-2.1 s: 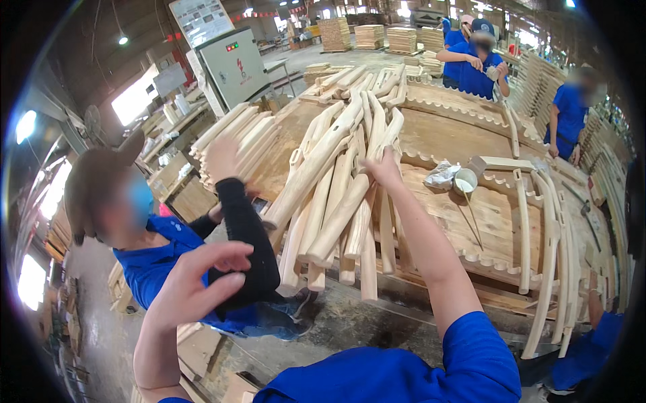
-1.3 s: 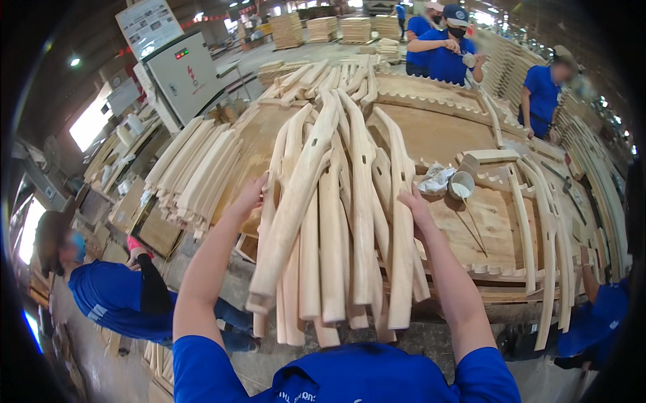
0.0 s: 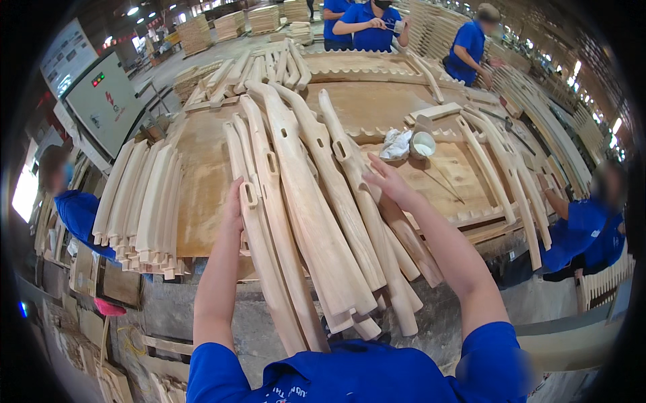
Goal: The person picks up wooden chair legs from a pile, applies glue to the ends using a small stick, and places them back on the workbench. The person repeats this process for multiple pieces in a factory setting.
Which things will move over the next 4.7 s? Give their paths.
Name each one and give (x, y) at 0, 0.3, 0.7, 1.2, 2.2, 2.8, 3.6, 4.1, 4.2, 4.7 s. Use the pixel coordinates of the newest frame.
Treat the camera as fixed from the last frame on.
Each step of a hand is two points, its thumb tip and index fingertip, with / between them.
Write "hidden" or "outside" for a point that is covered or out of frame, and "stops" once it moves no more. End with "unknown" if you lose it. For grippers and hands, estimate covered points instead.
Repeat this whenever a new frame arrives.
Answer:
bundle of long curved wooden chair legs: (306, 201) (306, 198) (318, 207) (312, 209) (318, 196) (324, 216) (357, 195) (336, 200) (329, 201) (329, 202)
single long curved wooden chair leg: hidden hidden hidden hidden (293, 210) (298, 216) (403, 173) (400, 182) (397, 180) (401, 190)
left hand: (242, 176)/(259, 177) (244, 171)/(263, 171) (255, 153)/(276, 158) (241, 162)/(269, 158) (253, 182)/(274, 192) (246, 171)/(275, 176) (374, 146)/(353, 103) (328, 242)/(305, 222) (325, 240)/(301, 221) (336, 258)/(296, 217)
right hand: (364, 175)/(368, 154) (360, 180)/(365, 158) (367, 184)/(375, 165) (323, 252)/(319, 199) (382, 371)/(385, 363) (314, 356)/(320, 333) (440, 238)/(444, 213) (419, 231)/(413, 219) (411, 232)/(404, 220) (414, 253)/(408, 236)

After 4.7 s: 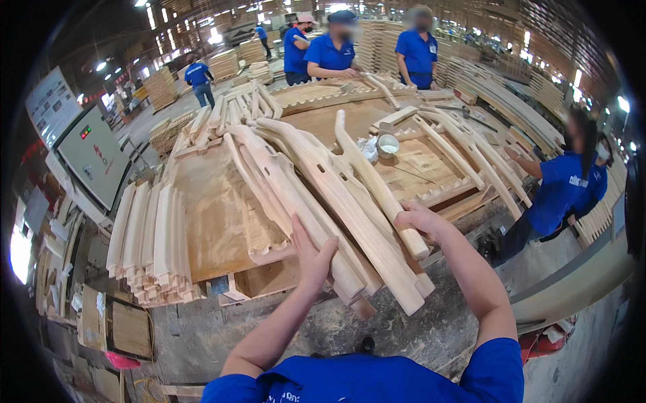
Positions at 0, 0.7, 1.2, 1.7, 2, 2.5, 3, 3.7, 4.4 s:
bundle of long curved wooden chair legs: (318, 201) (321, 205) (293, 237) stops
single long curved wooden chair leg: (373, 181) (347, 167) hidden hidden hidden hidden hidden hidden hidden
left hand: (334, 240)/(294, 217) (340, 242)/(299, 215) (354, 343)/(323, 310) outside outside unknown
right hand: (396, 223)/(389, 215) (389, 209)/(387, 202) (300, 218)/(275, 200) (262, 374)/(253, 365) (308, 396)/(306, 392) outside outside outside outside

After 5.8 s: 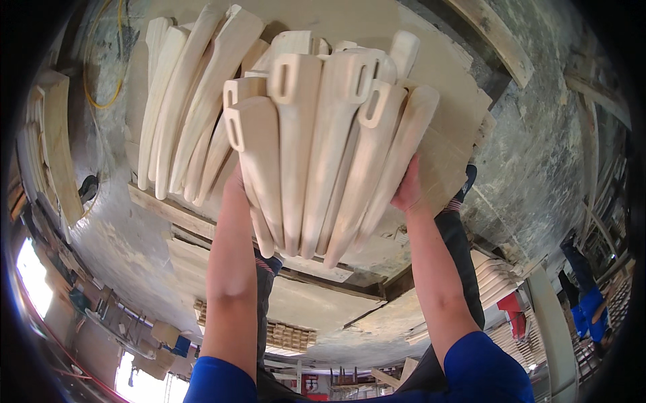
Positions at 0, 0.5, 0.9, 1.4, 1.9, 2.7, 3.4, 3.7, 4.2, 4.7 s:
large bundle of short slotted wooden legs: (328, 151) (322, 153) (325, 157) (408, 195) hidden hidden hidden hidden hidden hidden
right hand: (417, 150)/(380, 142) (423, 148)/(381, 140) (430, 161)/(392, 153) (527, 247)/(478, 224) unknown

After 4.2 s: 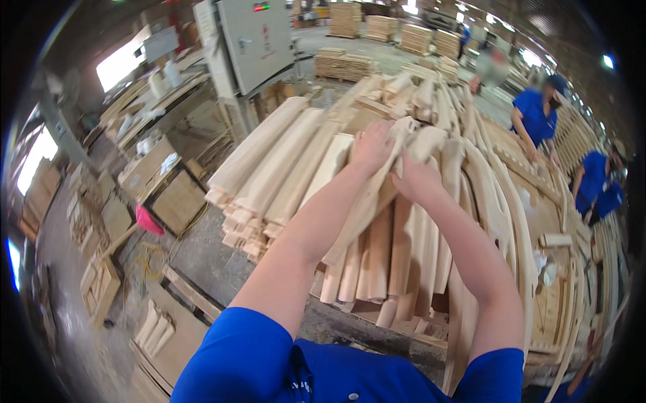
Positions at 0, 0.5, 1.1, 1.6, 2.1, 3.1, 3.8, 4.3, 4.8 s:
large bundle of short slotted wooden legs: (389, 217) (391, 219) (370, 223) stops
small bundle of short slotted wooden legs: (154, 329) (154, 329) (154, 329) (154, 329) (154, 329) (154, 329) (157, 328) (169, 338) (173, 342)
left hand: (396, 144)/(390, 121) (367, 227)/(377, 202) (334, 338)/(343, 326) outside outside (126, 357)/(129, 359) (146, 317)/(147, 318) (157, 335)/(163, 339) (161, 341)/(172, 347)
right hand: (394, 172)/(405, 152) (397, 175)/(409, 147) (352, 175)/(356, 153) (237, 188)/(245, 172) (215, 333)/(219, 323) (162, 344)/(169, 346) (171, 338)/(176, 342) (175, 341)/(182, 342) (177, 344)/(190, 347)

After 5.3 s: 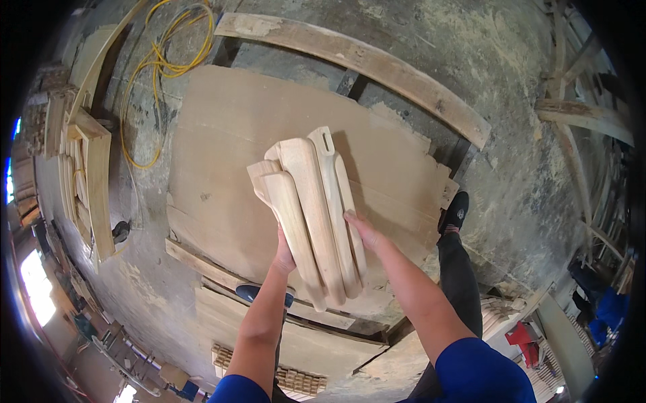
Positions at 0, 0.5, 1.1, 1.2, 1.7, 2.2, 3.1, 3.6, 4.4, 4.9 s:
right hand: (341, 211)/(347, 205) (355, 237)/(359, 214) unknown

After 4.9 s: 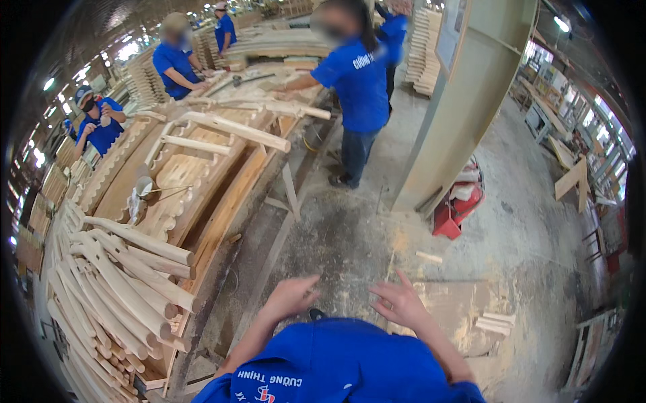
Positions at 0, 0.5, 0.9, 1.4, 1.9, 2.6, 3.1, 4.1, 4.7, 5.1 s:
bundle of long curved wooden chair legs: (131, 270) (131, 270) (131, 270) (131, 270) (131, 270) (131, 270) (131, 270) (123, 286) (104, 270) (111, 286)
single long curved wooden chair leg: (138, 238) (138, 238) (138, 238) (138, 238) (138, 238) (138, 238) (138, 238) (136, 241) (96, 256) (100, 299)
left hand: (320, 296)/(319, 279) (312, 238)/(313, 230) (310, 236)/(311, 228) (324, 232)/(324, 223) (332, 229)/(330, 220) (270, 277)/(283, 267) (173, 352)/(178, 320) (197, 334)/(200, 313) (185, 356)/(176, 379) (162, 345)/(155, 366)
right hand: (373, 306)/(370, 293) (300, 283)/(290, 268) (302, 289)/(291, 275) (321, 278)/(303, 265) (326, 277)/(308, 266) (326, 275)/(309, 268) (181, 234)/(179, 262) (175, 272)/(172, 273) (121, 280)/(124, 290) (154, 255)/(151, 258)

